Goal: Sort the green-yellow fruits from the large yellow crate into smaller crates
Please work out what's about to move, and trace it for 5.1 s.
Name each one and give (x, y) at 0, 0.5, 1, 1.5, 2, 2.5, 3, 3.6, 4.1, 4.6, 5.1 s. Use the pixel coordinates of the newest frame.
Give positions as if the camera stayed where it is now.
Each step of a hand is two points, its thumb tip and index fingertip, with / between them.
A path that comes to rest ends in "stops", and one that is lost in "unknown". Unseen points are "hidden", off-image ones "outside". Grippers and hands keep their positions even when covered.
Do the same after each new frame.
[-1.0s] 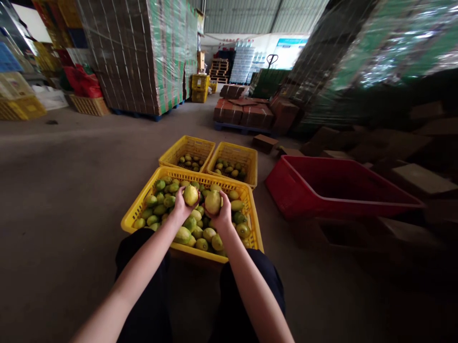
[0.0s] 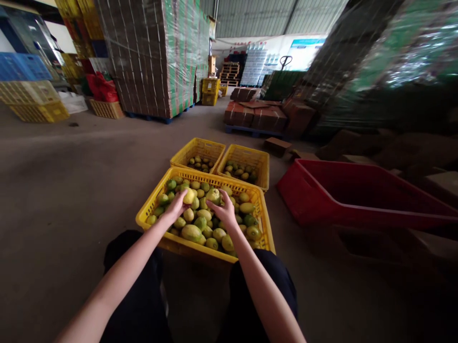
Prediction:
small yellow fruit: (188, 196) (198, 193) (201, 193) (198, 192) (202, 192) (197, 198) (199, 192) (200, 192) (196, 193) (199, 198) (197, 200)
large pale yellow fruit: (213, 196) (212, 196) (215, 195) (215, 196) (219, 194) (212, 202) (218, 195) (220, 194) (224, 199) (226, 201) (227, 203)
left hand: (187, 187)/(187, 191) (201, 198)/(199, 183) (202, 199)/(202, 182) (195, 185)/(196, 189) (195, 188)/(199, 186) (200, 192)/(202, 195) (202, 194)/(200, 190) (205, 198)/(200, 186) (192, 184)/(200, 183) (202, 183)/(208, 187) (200, 186)/(202, 191)
right hand: (206, 199)/(214, 190) (207, 200)/(213, 190) (208, 198)/(216, 188) (221, 188)/(212, 193) (227, 183)/(217, 190) (210, 193)/(209, 196) (207, 197)/(216, 189) (213, 192)/(221, 191) (231, 188)/(226, 190) (232, 188)/(224, 191) (232, 190)/(222, 193)

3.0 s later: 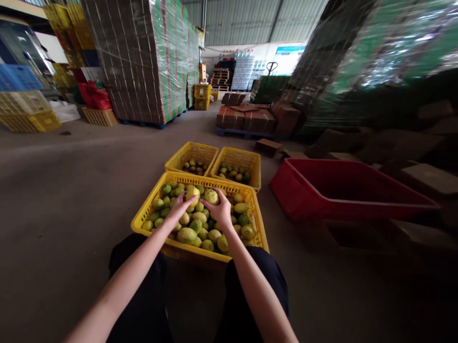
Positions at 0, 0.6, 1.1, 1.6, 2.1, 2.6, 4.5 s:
small yellow fruit: (192, 195) (193, 195) (189, 196) (193, 201) (190, 202) (189, 196) (200, 208)
large pale yellow fruit: (211, 197) (213, 196) (217, 200) (219, 203) (219, 204) (217, 198) (236, 208)
left hand: (195, 197)/(193, 193) (199, 200)/(194, 188) (186, 187)/(193, 186) (195, 186)/(201, 190) (193, 189)/(195, 194) (186, 188)/(191, 181) (187, 183)/(191, 185)
right hand: (200, 199)/(209, 191) (205, 194)/(214, 193) (223, 189)/(219, 192) (223, 189)/(216, 193) (224, 191)/(215, 195) (222, 192)/(216, 185) (240, 199)/(238, 197)

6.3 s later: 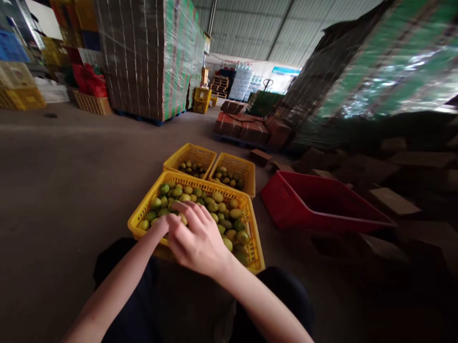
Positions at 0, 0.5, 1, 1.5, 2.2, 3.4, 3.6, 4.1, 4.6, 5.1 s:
green fruit with a pale side: hidden hidden hidden (173, 203) (243, 200) (248, 202) (241, 208) (228, 217) (225, 203) (216, 208)
green-yellow fruit: hidden hidden hidden hidden hidden (161, 208) (186, 196) (191, 206) (195, 201) (201, 208)

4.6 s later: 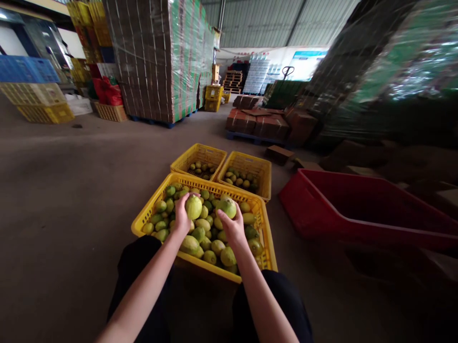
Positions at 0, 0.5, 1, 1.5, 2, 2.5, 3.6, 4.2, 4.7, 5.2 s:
green fruit with a pale side: (226, 209) (216, 215) (214, 219) (215, 217) (210, 214) (209, 217) (218, 222) (217, 224) (214, 219) (219, 217)
green-yellow fruit: (193, 207) (198, 214) (195, 217) (195, 215) (195, 206) (193, 209) (196, 212) (196, 216) (196, 213) (195, 210)
left hand: (188, 193)/(195, 199) (195, 200)/(204, 209) (191, 198)/(200, 209) (191, 198)/(199, 203) (190, 198)/(195, 195) (189, 200)/(194, 191) (193, 201)/(196, 196) (193, 201)/(193, 203) unknown
right hand: (216, 209)/(225, 201) (205, 218)/(213, 207) (202, 225)/(209, 210) (206, 218)/(210, 208) (212, 206)/(209, 211) (211, 207)/(211, 212) (219, 208)/(215, 210) (218, 208)/(214, 211) (216, 207)/(215, 210) (222, 205)/(217, 209)

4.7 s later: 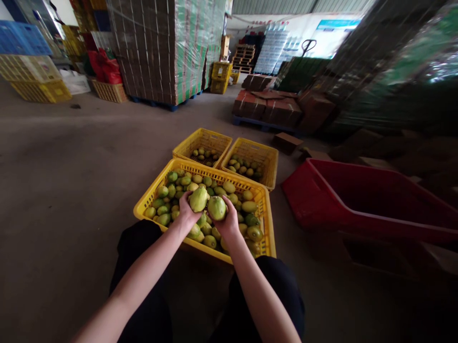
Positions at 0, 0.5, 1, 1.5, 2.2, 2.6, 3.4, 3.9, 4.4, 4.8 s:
green fruit with a pale side: (217, 208) (222, 206) (223, 203) (220, 201) (217, 196) stops
green-yellow fruit: (198, 201) (198, 198) (191, 191) (194, 190) (199, 195) stops
right hand: (220, 196)/(218, 198) (226, 194)/(220, 198) (230, 193)/(220, 195) (220, 194)/(221, 195) (208, 202)/(217, 188) (215, 202)/(220, 193) (215, 199)/(214, 196) (222, 197)/(222, 195) stops

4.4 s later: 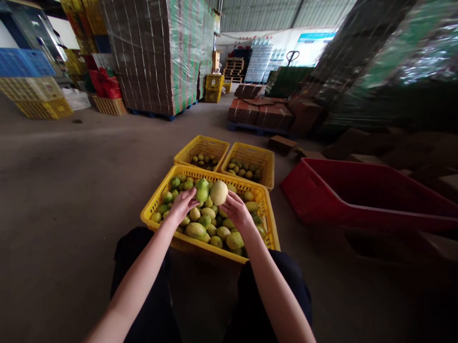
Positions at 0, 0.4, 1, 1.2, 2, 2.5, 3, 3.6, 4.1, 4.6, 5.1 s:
green-yellow fruit: (202, 191) (202, 193) (201, 196) (200, 196) (200, 195) (200, 195) (202, 196) (204, 200) stops
left hand: (197, 186)/(197, 192) (201, 191)/(200, 192) (204, 192)/(202, 194) (205, 193)/(203, 193) (195, 191)/(199, 191) (197, 193)/(199, 191) (204, 198)/(203, 188) (207, 211)/(207, 191) (207, 211)/(208, 192) (208, 211)/(207, 191) (209, 202)/(205, 193)
right hand: (226, 195)/(224, 192) (226, 195)/(224, 194) (223, 198)/(218, 196) (221, 198)/(216, 196) (224, 199)/(223, 197) (224, 198)/(221, 196) (220, 202)/(218, 194) (215, 209)/(219, 191) (216, 208)/(219, 190) (216, 207)/(220, 189) (218, 201)/(219, 193)

